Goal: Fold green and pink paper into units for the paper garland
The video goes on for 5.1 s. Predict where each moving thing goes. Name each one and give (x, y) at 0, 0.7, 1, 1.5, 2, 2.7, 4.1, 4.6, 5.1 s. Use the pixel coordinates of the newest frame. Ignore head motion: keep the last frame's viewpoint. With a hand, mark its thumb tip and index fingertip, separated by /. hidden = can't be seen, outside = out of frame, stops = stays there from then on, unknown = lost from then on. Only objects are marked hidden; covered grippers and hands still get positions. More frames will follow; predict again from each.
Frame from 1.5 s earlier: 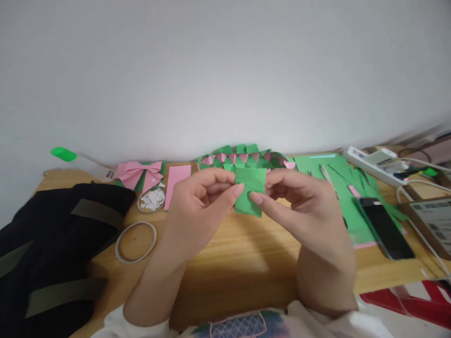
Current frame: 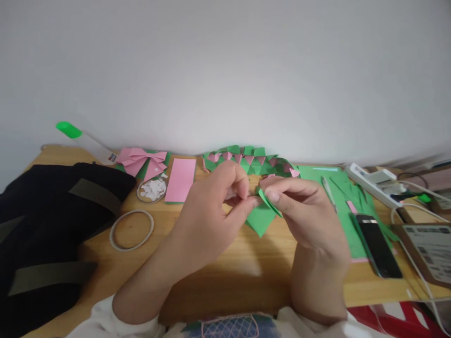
green paper sheet: (262, 213) (256, 203) (259, 197) (263, 196) (264, 198) (262, 192) (276, 185) (280, 177) (283, 180)
left hand: (252, 196)/(241, 202) (247, 187)/(238, 198) (254, 188)/(254, 185) (258, 191)/(259, 190) (265, 191)/(264, 188) (268, 194)/(258, 171) (265, 195)/(271, 179) (266, 183)/(267, 168) (262, 189)/(280, 178)
right hand: (263, 192)/(264, 198) (262, 189)/(264, 193) (264, 183)/(267, 190) (272, 180)/(270, 193) (266, 190)/(281, 215) (273, 186)/(279, 207) (271, 197)/(269, 202) (283, 184)/(281, 194) (277, 190)/(278, 198)

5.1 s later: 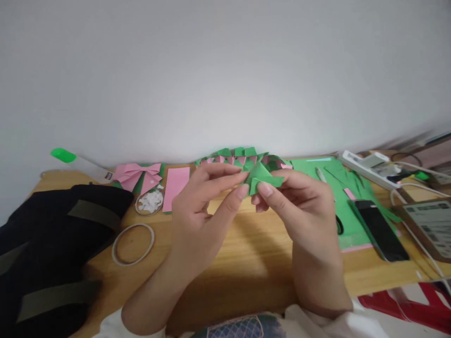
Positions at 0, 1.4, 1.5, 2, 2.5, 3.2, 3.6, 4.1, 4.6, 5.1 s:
green paper sheet: (261, 177) (259, 204) (259, 201) (254, 206) (259, 225) (253, 203) (255, 198) (255, 200) (252, 197) (249, 197)
left hand: (245, 189)/(257, 176) (259, 206)/(259, 230) (256, 201)/(256, 225) (257, 210)/(260, 231) (263, 225)/(259, 250) (256, 203)/(258, 231) (259, 198)/(266, 223) (257, 198)/(262, 226) (256, 197)/(259, 225) (252, 198)/(253, 224)
right hand: (258, 188)/(259, 195) (260, 196)/(258, 211) (261, 194)/(260, 199) (261, 200)/(263, 202) (271, 209)/(273, 223) (267, 193)/(272, 209) (273, 177)/(271, 202) (267, 188)/(266, 198) (260, 185)/(262, 196) (256, 189)/(258, 200)

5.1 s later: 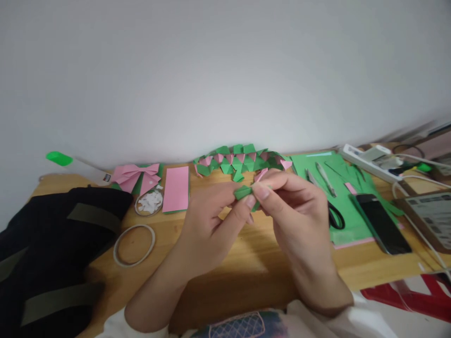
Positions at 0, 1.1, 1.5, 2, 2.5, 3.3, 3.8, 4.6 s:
green paper sheet: (247, 195) (250, 195) (249, 197) (248, 197) (251, 198) (274, 236) (268, 225) (233, 180)
left hand: (250, 196)/(252, 223) (252, 201)/(256, 185) (255, 203)/(258, 190) (252, 197)/(254, 194) (244, 194)/(252, 197) (267, 229)/(287, 232) (276, 227)/(289, 219) (231, 181)/(230, 185)
right hand: (254, 187)/(256, 198) (258, 190)/(263, 198) (259, 194)/(264, 201) (256, 193)/(261, 201) (252, 202)/(257, 198) (276, 242)/(290, 231) (279, 222)/(284, 214) (409, 152)/(387, 173)

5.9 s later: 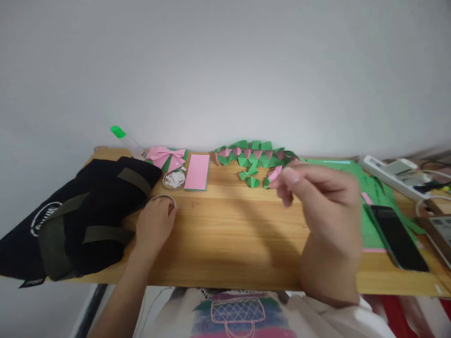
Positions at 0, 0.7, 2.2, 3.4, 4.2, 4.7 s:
pink paper sheet: (197, 172) (198, 170) (233, 159) (254, 158) (253, 162) (254, 162)
right hand: (281, 170)/(272, 186) (190, 197)/(193, 184) (241, 157)/(237, 165) (284, 163)/(273, 188) (276, 171)/(274, 169) (276, 171)/(272, 171)

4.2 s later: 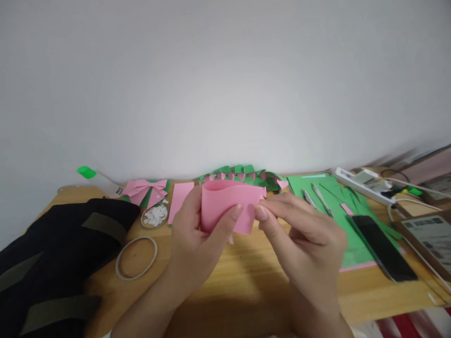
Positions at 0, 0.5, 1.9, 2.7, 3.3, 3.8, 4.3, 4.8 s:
pink paper sheet: (230, 207) (231, 206) (229, 231) (227, 227) (227, 228) (227, 230) (228, 231) (232, 229)
left hand: (237, 204)/(231, 196) (235, 204)/(230, 194) (228, 213)/(227, 203) (231, 209)/(225, 199) (231, 209)/(225, 199) (232, 210)/(227, 202) (233, 212)/(228, 201) (230, 209)/(225, 200)
right hand: (255, 212)/(252, 214) (255, 213)/(250, 217) (253, 216)/(258, 239) (253, 213)/(252, 229) (253, 213)/(254, 229) (251, 216)/(251, 230) (253, 213)/(253, 230) (258, 210)/(259, 226)

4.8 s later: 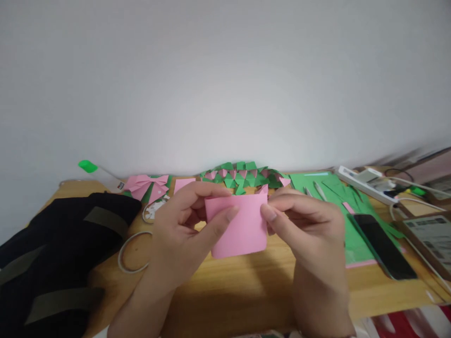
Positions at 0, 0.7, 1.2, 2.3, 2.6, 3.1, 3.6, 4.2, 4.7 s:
pink paper sheet: (237, 225) (239, 216) (239, 214) (240, 203) (234, 217) (239, 221) (241, 223) (254, 198) (247, 204)
left hand: (234, 205)/(229, 197) (246, 219)/(242, 189) (237, 203)/(231, 190) (221, 188)/(215, 176) (227, 203)/(232, 189) (233, 207)/(244, 200) (239, 206)/(247, 211) (213, 180)/(218, 178) (234, 193)/(247, 195)
right hand: (263, 206)/(264, 222) (262, 202)/(264, 219) (255, 205)/(270, 227) (255, 213)/(270, 229) (243, 214)/(243, 215) (260, 208)/(261, 217) (253, 206)/(249, 214) (280, 181)/(281, 186) (257, 191)/(254, 191)

